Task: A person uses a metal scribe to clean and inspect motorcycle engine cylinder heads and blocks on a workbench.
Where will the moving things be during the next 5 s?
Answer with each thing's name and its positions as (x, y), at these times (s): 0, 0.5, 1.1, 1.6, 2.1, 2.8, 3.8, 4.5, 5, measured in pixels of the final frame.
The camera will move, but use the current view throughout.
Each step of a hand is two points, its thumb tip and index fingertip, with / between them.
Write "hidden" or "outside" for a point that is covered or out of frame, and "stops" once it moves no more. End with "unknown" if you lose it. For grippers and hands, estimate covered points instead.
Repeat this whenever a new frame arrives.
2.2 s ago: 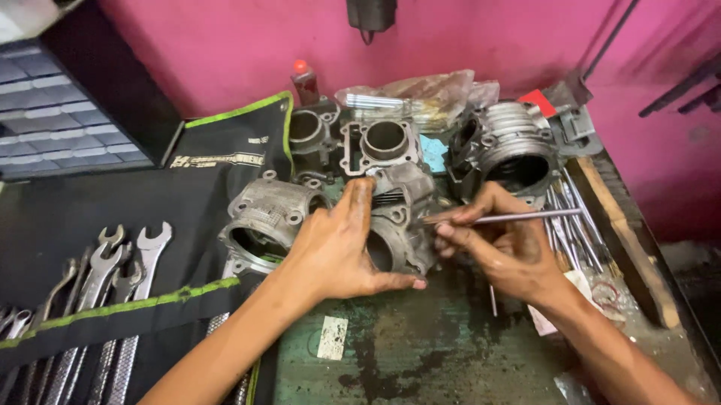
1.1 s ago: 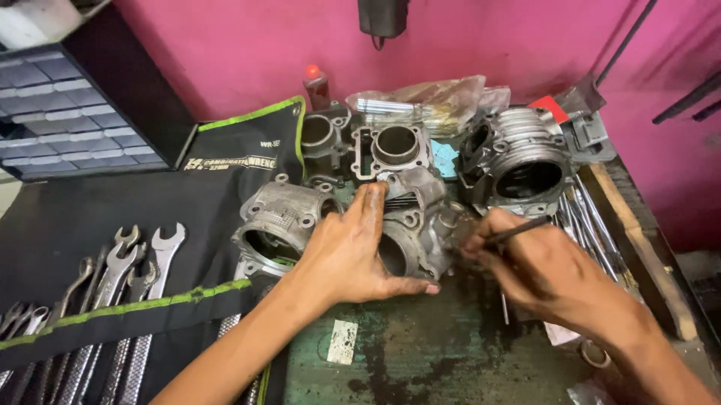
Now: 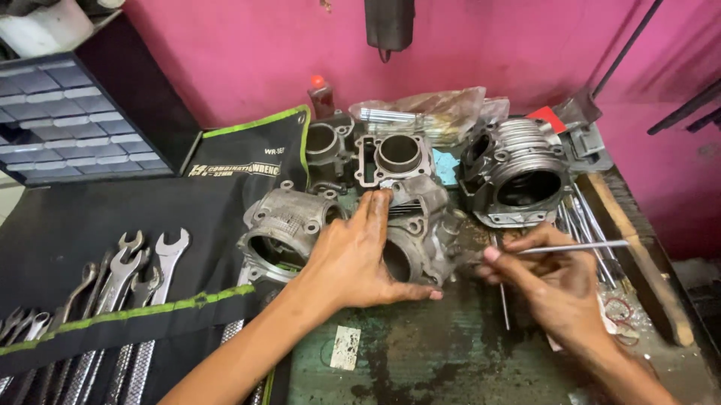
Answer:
thin metal scribe rod: (546, 250) (540, 258) (541, 265) (544, 262) (547, 261) (564, 249) (555, 250) (543, 229) (527, 239)
right hand: (489, 258)/(506, 253) (482, 263)/(505, 265) (481, 267)/(506, 273) (483, 267)/(508, 270) (490, 264)/(507, 265) (501, 250)/(522, 251) (492, 256)/(506, 244) (508, 230)/(507, 225) (478, 252)/(486, 243)

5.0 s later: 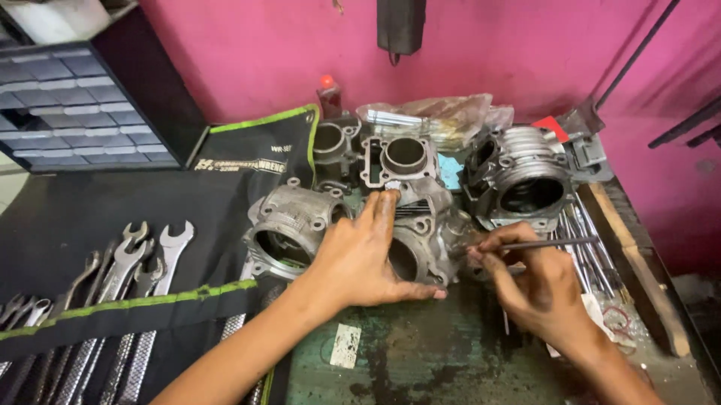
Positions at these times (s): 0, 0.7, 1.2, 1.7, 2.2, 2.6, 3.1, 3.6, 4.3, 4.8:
thin metal scribe rod: (530, 244) (549, 243) (558, 243) (561, 247) (563, 245) (558, 246) (555, 242) (555, 240) (555, 237) (549, 237)
right hand: (481, 255)/(488, 246) (487, 247)/(500, 240) (495, 245)/(502, 238) (501, 253)/(518, 251) (503, 251)/(516, 245) (499, 255)/(513, 250) (499, 247)/(511, 242) (503, 247)/(511, 242) (503, 244)/(511, 240) (496, 249)/(508, 243)

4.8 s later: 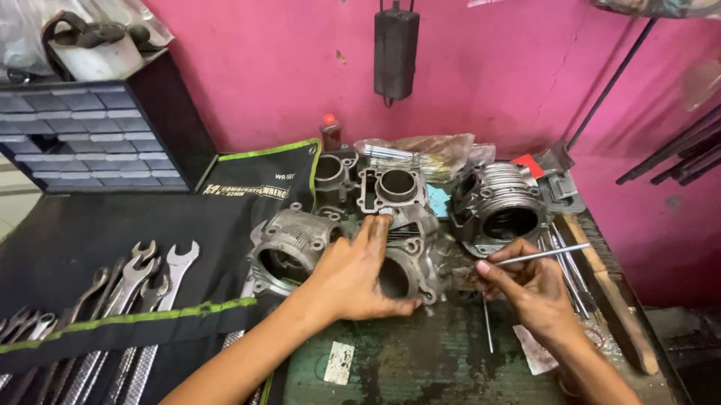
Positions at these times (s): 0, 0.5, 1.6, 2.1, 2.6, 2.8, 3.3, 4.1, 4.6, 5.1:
thin metal scribe rod: (526, 258) (536, 254) (538, 249) (524, 273) (510, 277) (525, 277) (521, 277) (522, 289) (509, 295) (502, 265)
right hand: (480, 269)/(491, 263) (492, 262)/(502, 256) (493, 260)/(504, 256) (475, 286)/(482, 278) (480, 282)/(475, 272) (486, 289)/(484, 279) (485, 278)/(490, 280) (479, 287)/(481, 289) (471, 290)/(456, 279) (471, 269)/(456, 255)

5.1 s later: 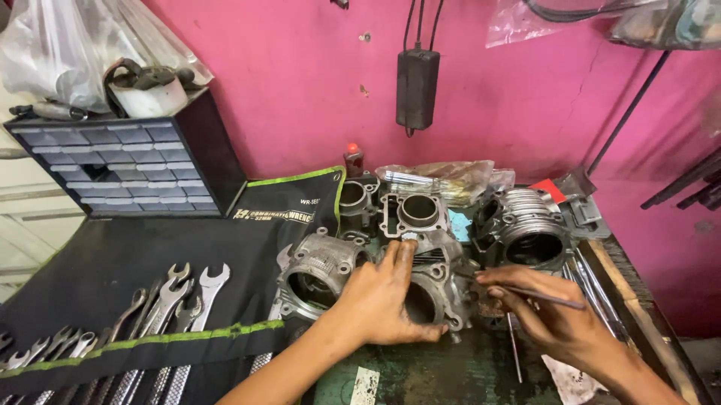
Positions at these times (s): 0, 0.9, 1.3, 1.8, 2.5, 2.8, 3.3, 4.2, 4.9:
thin metal scribe rod: (527, 291) (528, 307) (527, 309) (527, 313) (529, 308) (531, 308) (519, 302) (518, 307) (546, 298)
right hand: (495, 295)/(480, 281) (487, 314)/(483, 296) (489, 318)/(477, 296) (492, 310)/(473, 292) (489, 309)/(476, 292) (493, 308)/(475, 294) (491, 310)/(475, 304) (490, 318)/(474, 304) (500, 303)/(486, 289)

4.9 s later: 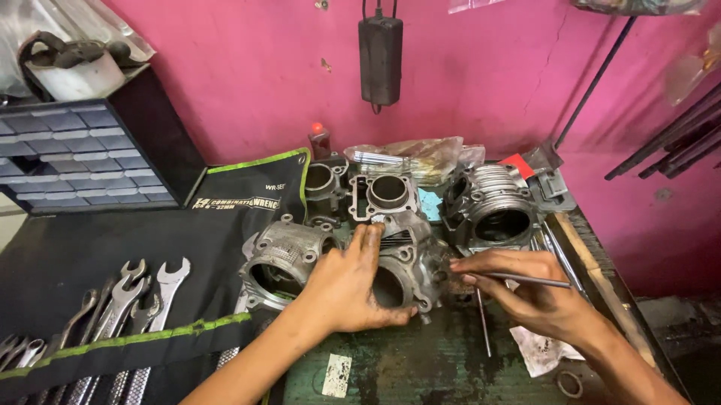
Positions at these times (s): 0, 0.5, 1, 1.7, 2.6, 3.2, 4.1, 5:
thin metal scribe rod: (511, 277) (500, 282) (493, 282) (491, 257) (464, 203) (450, 207) (464, 195) (465, 205)
right hand: (467, 284)/(453, 270) (461, 292)/(447, 275) (460, 294)/(446, 279) (455, 273)/(444, 255) (444, 232)/(443, 222) (430, 241)/(428, 227) (438, 227)/(443, 220) (441, 236)/(442, 225)

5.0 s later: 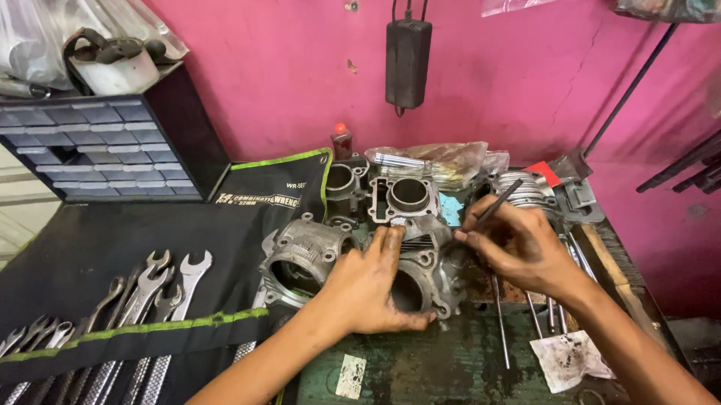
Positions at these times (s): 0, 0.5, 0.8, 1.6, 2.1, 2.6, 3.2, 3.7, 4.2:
thin metal scribe rod: (489, 211) (480, 223) (475, 231) (476, 224) (477, 226) (478, 229) (492, 239) (492, 248) (487, 249)
right hand: (463, 242)/(464, 231) (459, 257)/(455, 247) (459, 262)/(457, 254) (458, 246)/(462, 232) (459, 260)/(454, 240) (455, 251)/(455, 243) (457, 267)/(452, 256) (474, 268)/(469, 228) (458, 276)/(455, 272)

